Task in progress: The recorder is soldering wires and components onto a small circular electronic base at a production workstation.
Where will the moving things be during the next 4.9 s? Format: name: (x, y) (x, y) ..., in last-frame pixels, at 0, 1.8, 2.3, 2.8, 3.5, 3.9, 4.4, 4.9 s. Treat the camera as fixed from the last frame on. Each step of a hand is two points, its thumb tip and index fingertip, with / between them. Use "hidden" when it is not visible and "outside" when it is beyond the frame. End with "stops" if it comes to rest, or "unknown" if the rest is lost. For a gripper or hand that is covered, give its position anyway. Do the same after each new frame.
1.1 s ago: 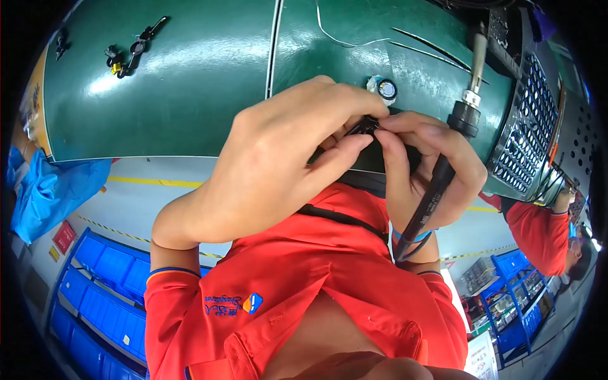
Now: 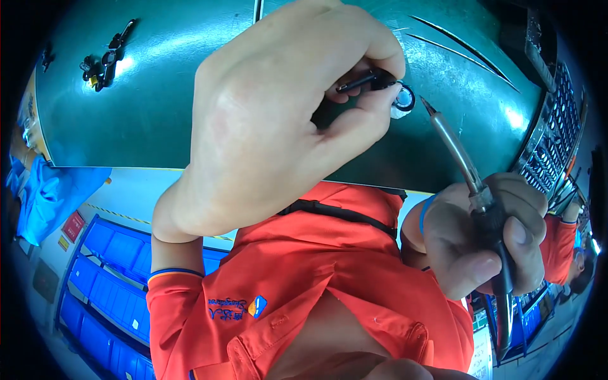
soldering iron with black handle: (487, 217) (486, 206) (484, 196) (490, 219) (552, 242) (550, 214) (493, 168) (495, 151)
black earbud housing with stem: (371, 81) (372, 68) (380, 72) (362, 93) (336, 125) (167, 35) hidden hidden
small round speaker driver: (403, 98) (403, 98) (403, 98) (403, 98) (387, 117) hidden hidden hidden
left hand: (366, 86)/(389, 67) (369, 79)/(378, 44) (362, 83)/(375, 47) unknown
right hand: (484, 275)/(526, 220) (491, 259)/(524, 207) (487, 240)/(521, 186) (486, 262)/(519, 213) (552, 218)/(563, 218) (554, 173)/(573, 178) (445, 141)/(478, 143) (430, 137)/(464, 148)

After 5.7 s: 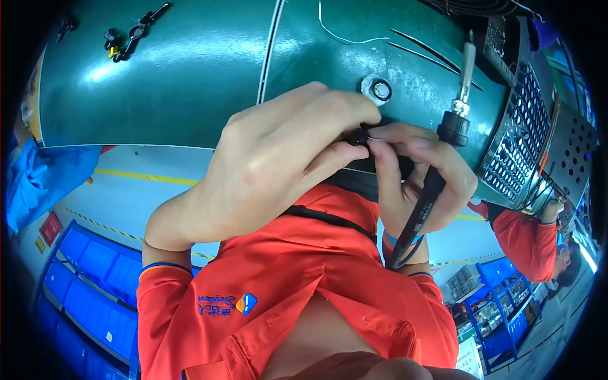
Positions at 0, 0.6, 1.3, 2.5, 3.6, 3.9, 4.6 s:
soldering iron with black handle: (453, 129) (466, 134) (453, 171) (456, 176) (461, 162) (460, 157) (475, 178)
black earbud housing with stem: (359, 136) (357, 75) (355, 74) (361, 78) (362, 76) hidden hidden
left hand: (348, 146)/(366, 112) (359, 95)/(380, 80) (354, 81)/(375, 64) (356, 85)/(381, 69) (351, 86)/(371, 64) unknown
right hand: (373, 145)/(414, 136) (389, 144)/(426, 121) (453, 208)/(477, 167) (459, 215)/(476, 169) (478, 194)/(483, 152) (476, 187)/(479, 148) (485, 209)/(494, 168)

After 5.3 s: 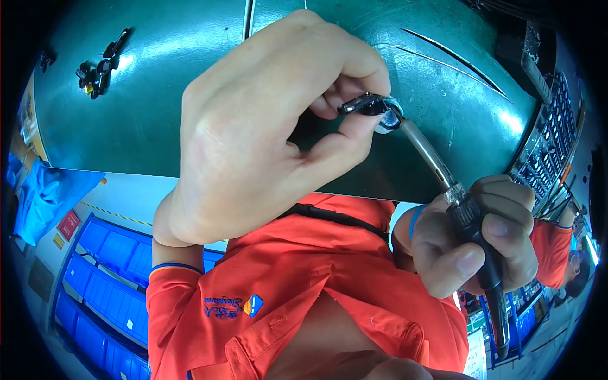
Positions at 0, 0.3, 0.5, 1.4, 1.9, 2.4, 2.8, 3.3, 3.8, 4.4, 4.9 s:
soldering iron with black handle: (465, 213) (463, 216) (459, 216) (453, 221) (456, 222) (449, 222) (461, 232) (466, 238) (477, 253) (529, 202) (531, 196)
black earbud housing with stem: (364, 104) (366, 109) (363, 110) (358, 110) (361, 108) (360, 108) (363, 107) (369, 90) (358, 101) (336, 129) (60, 94)
small round speaker driver: (390, 118) (390, 118) (390, 118) (390, 118) (390, 118) (390, 118) (390, 118) (390, 118) (384, 120) (117, 70) (65, 82)
left hand: (349, 110)/(371, 81) (351, 113)/(372, 84) (351, 114)/(370, 85) (346, 113)/(367, 87) (350, 113)/(368, 85) (348, 114)/(365, 85) (351, 112)/(369, 84) (342, 105)/(369, 77) (345, 106)/(383, 90) (350, 126)/(368, 120) (65, 80)/(58, 77)
right hand: (464, 255)/(497, 215) (459, 251)/(494, 213) (451, 256)/(485, 221) (445, 252)/(482, 234) (451, 263)/(482, 232) (444, 265)/(479, 231) (452, 276)/(491, 243) (455, 289)/(495, 251) (470, 296)/(507, 257) (543, 166)/(560, 165) (533, 161)/(553, 164)

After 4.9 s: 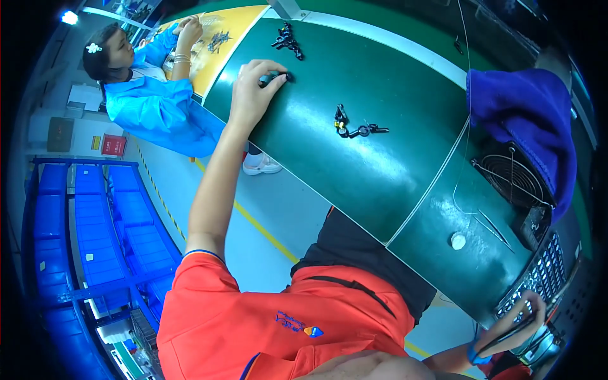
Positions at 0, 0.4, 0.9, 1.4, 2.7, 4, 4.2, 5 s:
soldering iron with black handle: (522, 321) (496, 286) (497, 286) (490, 290) (507, 294) (476, 286) stops
black earbud housing with stem: (274, 77) (305, 55) hidden hidden hidden hidden hidden hidden
small round speaker driver: (289, 77) (315, 56) hidden hidden hidden hidden hidden hidden
small round speaker driver: hidden hidden (479, 269) (474, 271) (465, 242) stops
left hand: (285, 74)/(283, 64) (303, 59)/(307, 49) (445, 52)/(440, 42) (450, 76)/(448, 66) (443, 239)/(460, 241) (452, 231)/(463, 231) (453, 229)/(467, 231) (455, 236)/(471, 236)
right hand: (528, 298)/(541, 296) (479, 275)/(493, 273) (478, 273)/(489, 273) (473, 274)/(484, 278) (498, 274)/(503, 269) (472, 303)/(486, 286) (476, 309)/(490, 294) (477, 307)/(490, 290)

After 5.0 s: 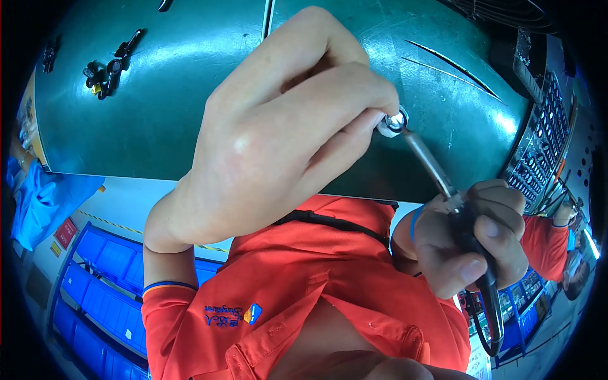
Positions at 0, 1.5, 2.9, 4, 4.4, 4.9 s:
soldering iron with black handle: (463, 220) (503, 157) (509, 174) (468, 148) (533, 208) (462, 212)
black earbud housing with stem: (165, 4) (165, 4) hidden (369, 142) (362, 82) (367, 91)
left hand: (371, 112)/(407, 105) (255, 226)/(260, 226) (131, 5)/outside (375, 147)/(389, 128) (369, 97)/(386, 77) (376, 106)/(389, 89)
right hand: (463, 279)/(488, 220) (523, 173)/(515, 135) (495, 182)/(511, 156) (407, 153)/(444, 146) (518, 235)/(547, 199) (455, 242)/(489, 203)

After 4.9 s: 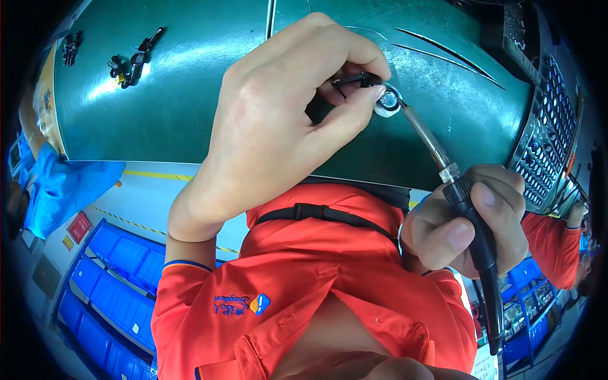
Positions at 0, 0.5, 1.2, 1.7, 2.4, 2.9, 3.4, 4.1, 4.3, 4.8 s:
soldering iron with black handle: (459, 192) (451, 179) (470, 196) (455, 193) (453, 188) (456, 197) (452, 188) (478, 215) (506, 214) (511, 219)
black earbud housing with stem: (359, 79) (360, 77) (363, 76) (368, 78) (369, 78) hidden hidden hidden hidden (307, 56)
right hand: (453, 224)/(489, 182) (445, 207)/(483, 169) (465, 228)/(504, 192) (448, 227)/(488, 195) (448, 231)/(489, 195) (450, 229)/(488, 200) (446, 222)/(487, 196) (478, 258)/(512, 224) (504, 258)/(534, 219) (513, 193)/(525, 181)

